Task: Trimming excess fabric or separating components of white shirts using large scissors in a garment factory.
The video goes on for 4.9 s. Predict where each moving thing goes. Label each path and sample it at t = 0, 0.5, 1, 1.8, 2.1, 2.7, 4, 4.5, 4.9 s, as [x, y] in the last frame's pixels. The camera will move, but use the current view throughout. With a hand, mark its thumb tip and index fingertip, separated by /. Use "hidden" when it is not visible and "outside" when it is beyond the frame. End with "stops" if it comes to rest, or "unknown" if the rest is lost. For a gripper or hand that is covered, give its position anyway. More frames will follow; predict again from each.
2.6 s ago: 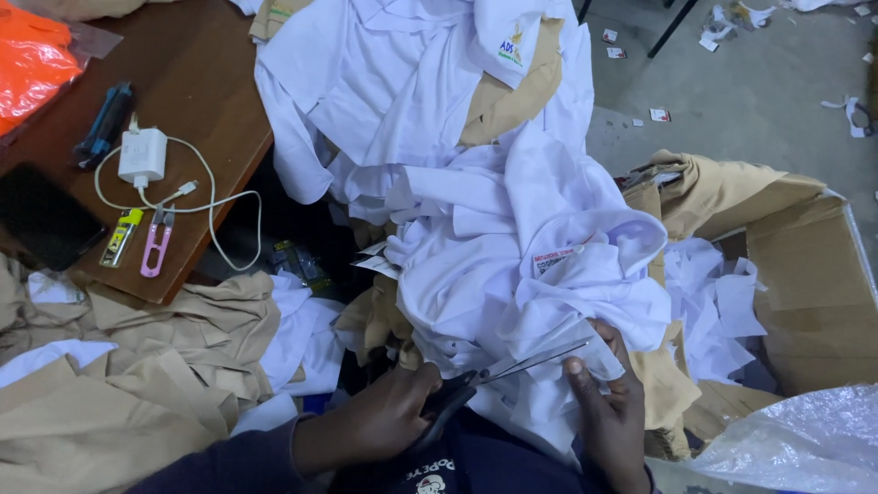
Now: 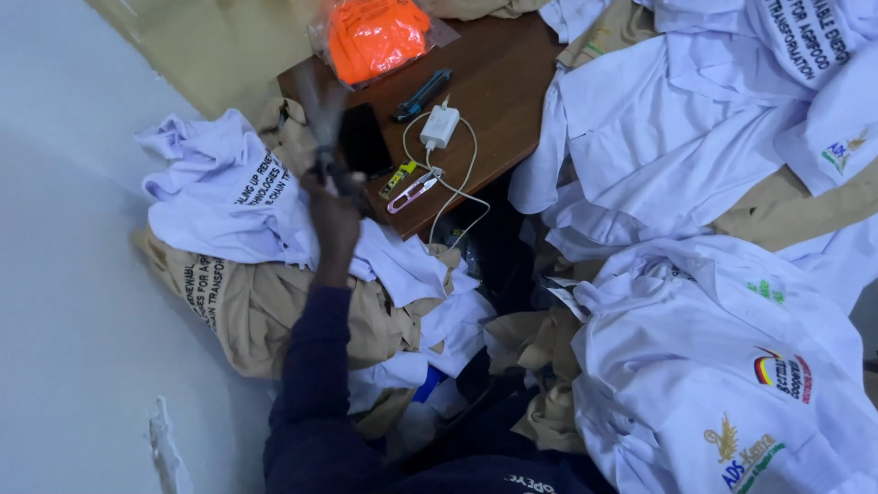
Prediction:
large black-handled scissors: [327, 148] [419, 128] [452, 91] [562, 254] [728, 397] [728, 371] [700, 336] [753, 378] [732, 327]
white polo shirt with logos: [720, 370] [720, 370] [720, 370] [720, 370] [720, 370] [751, 402] [775, 424] [731, 401] [733, 400]
black smartphone: [365, 139] [369, 117] [376, 102] [382, 103] stops
left hand: [347, 185]/[317, 173] [422, 165]/[387, 142] [455, 123]/[422, 106] [550, 317]/[547, 306] [704, 463]/[690, 422] [733, 451]/[712, 418] [741, 418]/[738, 394] [748, 446]/[735, 408] [752, 416]/[737, 366]

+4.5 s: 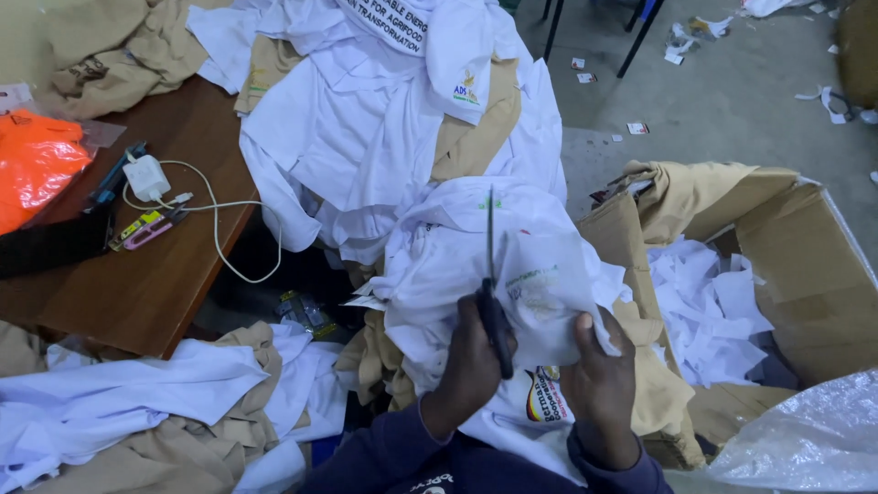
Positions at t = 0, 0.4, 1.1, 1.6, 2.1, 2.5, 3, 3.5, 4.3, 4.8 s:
large black-handled scissors: [488, 285] [447, 263] [479, 244] [500, 289] [497, 311] [520, 356] [503, 334] [452, 407] [471, 387] [480, 390]
white backing fabric scrap: hidden hidden hidden hidden hidden hidden hidden [594, 323] [594, 341] [593, 356]
left hand: [512, 334]/[493, 313] [492, 316]/[468, 287] [499, 311]/[475, 284] [516, 337]/[499, 315] [512, 376]/[507, 342] [519, 414]/[519, 361] [504, 392]/[507, 344] [412, 454]/[422, 428] [443, 423]/[430, 411] [445, 423]/[437, 404]
right hand: [576, 326]/[571, 307] [575, 317]/[576, 294] [566, 332]/[586, 285] [512, 357]/[516, 340] [520, 350]/[541, 370] [562, 332]/[543, 329] [548, 365]/[540, 371] [557, 351]/[547, 349] [536, 374]/[533, 366] [534, 390]/[531, 369]

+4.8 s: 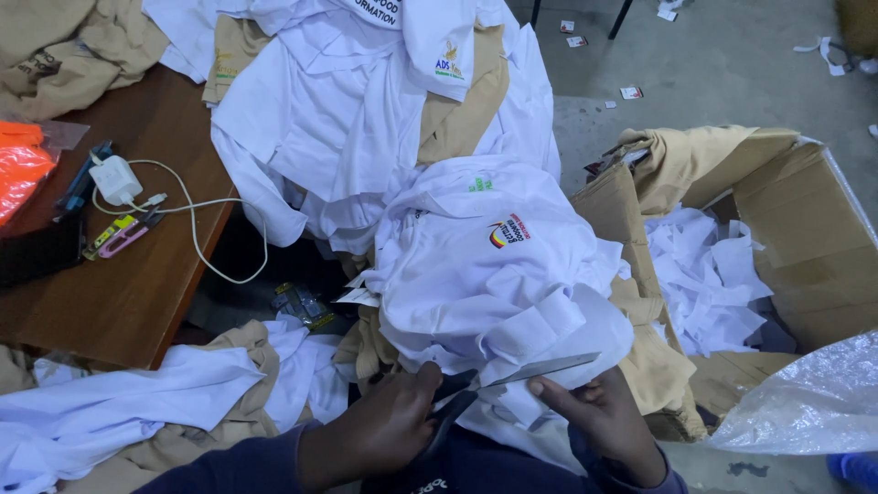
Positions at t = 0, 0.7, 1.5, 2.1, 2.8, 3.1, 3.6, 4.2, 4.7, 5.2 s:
large black-handled scissors: [477, 383] [490, 373] [596, 234] [397, 286] [444, 282] [508, 292] [473, 400] [463, 368] [468, 368] [450, 379]
white polo shirt with logos: [497, 288] [493, 286] [510, 294] [521, 279] [498, 287] stops
white backing fabric scrap: [593, 343] [567, 365] [674, 267] hidden hidden hidden hidden hidden hidden hidden
white backing fabric scrap: hidden hidden hidden hidden hidden hidden [575, 280] [564, 297] [545, 330] [548, 353]
left hand: [444, 419]/[434, 400] [452, 416]/[453, 382] [554, 275]/[545, 245] [482, 298]/[468, 288] [483, 322]/[454, 306] [512, 338]/[493, 314] [438, 441]/[434, 426] [436, 407]/[426, 397] [446, 414]/[434, 388] [394, 402]/[406, 384]
right hand: [533, 381]/[529, 359] [510, 389]/[510, 352] [691, 266]/[674, 271] [532, 341]/[527, 315] [555, 293]/[593, 277] [489, 363]/[506, 323] [566, 305]/[545, 292] [526, 330]/[516, 328] [506, 357]/[499, 362] [620, 330]/[556, 328]

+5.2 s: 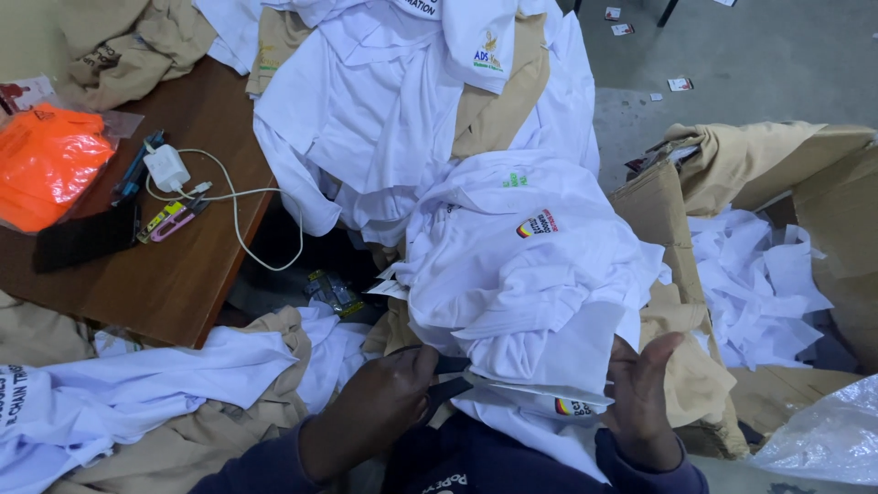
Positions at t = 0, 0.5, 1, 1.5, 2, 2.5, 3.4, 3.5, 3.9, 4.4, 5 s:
large black-handled scissors: [475, 373] [468, 393] [483, 397] [479, 406] [466, 411] [458, 406] [484, 352] [453, 273] [625, 359] [430, 219] [582, 277]
white polo shirt with logos: [528, 281] [523, 281] [519, 280] [524, 279] [519, 281] [520, 287] [526, 285] [526, 285] [526, 285] [536, 303] [525, 283]
white backing fabric scrap: [576, 354] [601, 358] [593, 380] [563, 420] [555, 415] [546, 408] [655, 375] [728, 321] hidden hidden hidden
left hand: [418, 392]/[430, 375] [439, 429]/[432, 400] [431, 443]/[439, 405] [420, 432]/[435, 397] [410, 463]/[422, 413] [400, 463]/[411, 420] [446, 386]/[436, 368] [445, 335]/[434, 314] [592, 420]/[588, 378] [448, 260]/[431, 249] [565, 343]/[564, 304]
right hand: [655, 335]/[586, 328] [588, 374]/[590, 346] [577, 402]/[602, 347] [573, 442]/[568, 379] [548, 439]/[551, 444] [525, 442]/[542, 443] [663, 379]/[665, 371] [745, 340]/[746, 327] [732, 273]/[735, 262] [574, 380]/[603, 386] [519, 301]/[532, 300]

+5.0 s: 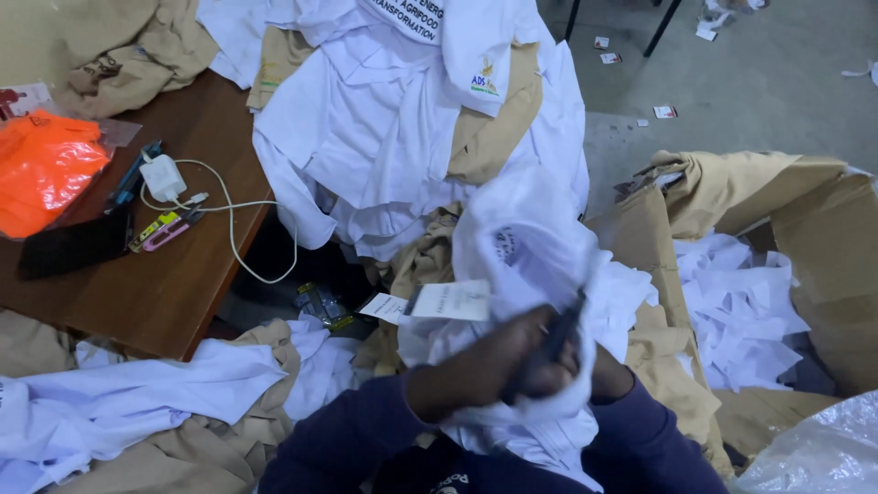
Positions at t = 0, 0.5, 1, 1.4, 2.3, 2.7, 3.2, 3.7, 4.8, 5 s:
large black-handled scissors: [576, 305] [499, 293] [405, 256] [527, 257] [427, 237] [453, 238] [467, 272] [452, 260] [491, 355] [450, 400]
white polo shirt with logos: [521, 309] [559, 310] [573, 314] [559, 327] [542, 325] [535, 320] [530, 318] [530, 321] [521, 327] [522, 320]
left hand: [559, 369]/[558, 330] [526, 343]/[511, 326] [458, 315]/[457, 299] [549, 320]/[524, 283] [501, 277]/[490, 248] [503, 293]/[494, 269] [494, 328]/[471, 305] [471, 316]/[447, 293] [502, 401]/[486, 366] [420, 442]/[433, 429]
right hand: [514, 325]/[527, 324] [544, 307]/[547, 303] [584, 291]/[579, 281] [618, 298]/[607, 282] [537, 313]/[573, 239] [581, 318]/[611, 289] [547, 334]/[560, 343] [506, 240]/[495, 240] [535, 326]/[529, 328] [561, 324]/[545, 315]

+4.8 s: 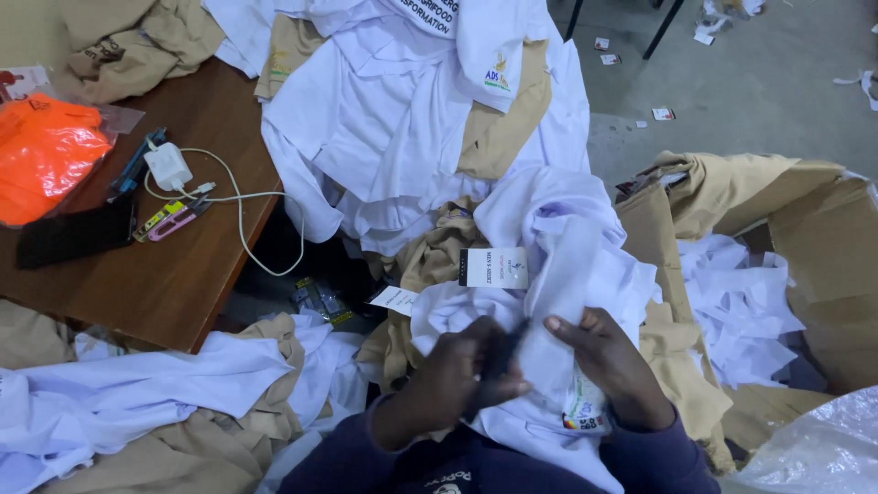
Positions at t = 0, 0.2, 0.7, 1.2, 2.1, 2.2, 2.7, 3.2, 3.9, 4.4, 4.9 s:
large black-handled scissors: [513, 343] [468, 389] [482, 382] [492, 370] [528, 326] [530, 324] [546, 296] [631, 243] [444, 196] [469, 255] [558, 262]
white polo shirt with logos: [542, 316] [541, 310] [536, 308] [533, 303] [531, 288] [532, 287] [538, 302] [555, 322] [570, 312] [546, 317] [548, 311]
left hand: [526, 388]/[508, 354] [440, 430]/[452, 418] [452, 441]/[449, 421] [476, 409]/[454, 403] [504, 372]/[489, 366] [508, 374]/[491, 363] [519, 346]/[508, 337] [590, 267]/[588, 234] [528, 249]/[510, 224] [526, 298]/[505, 277] [540, 305]/[529, 286]
right hand: [550, 317]/[544, 318] [578, 313]/[561, 305] [565, 320]/[547, 311] [556, 332]/[543, 338] [536, 352]/[527, 334] [533, 349]/[526, 319] [535, 355]/[529, 349] [729, 313]/[711, 304] [646, 287]/[635, 290] [662, 271]/[692, 273] [541, 306]/[547, 285]

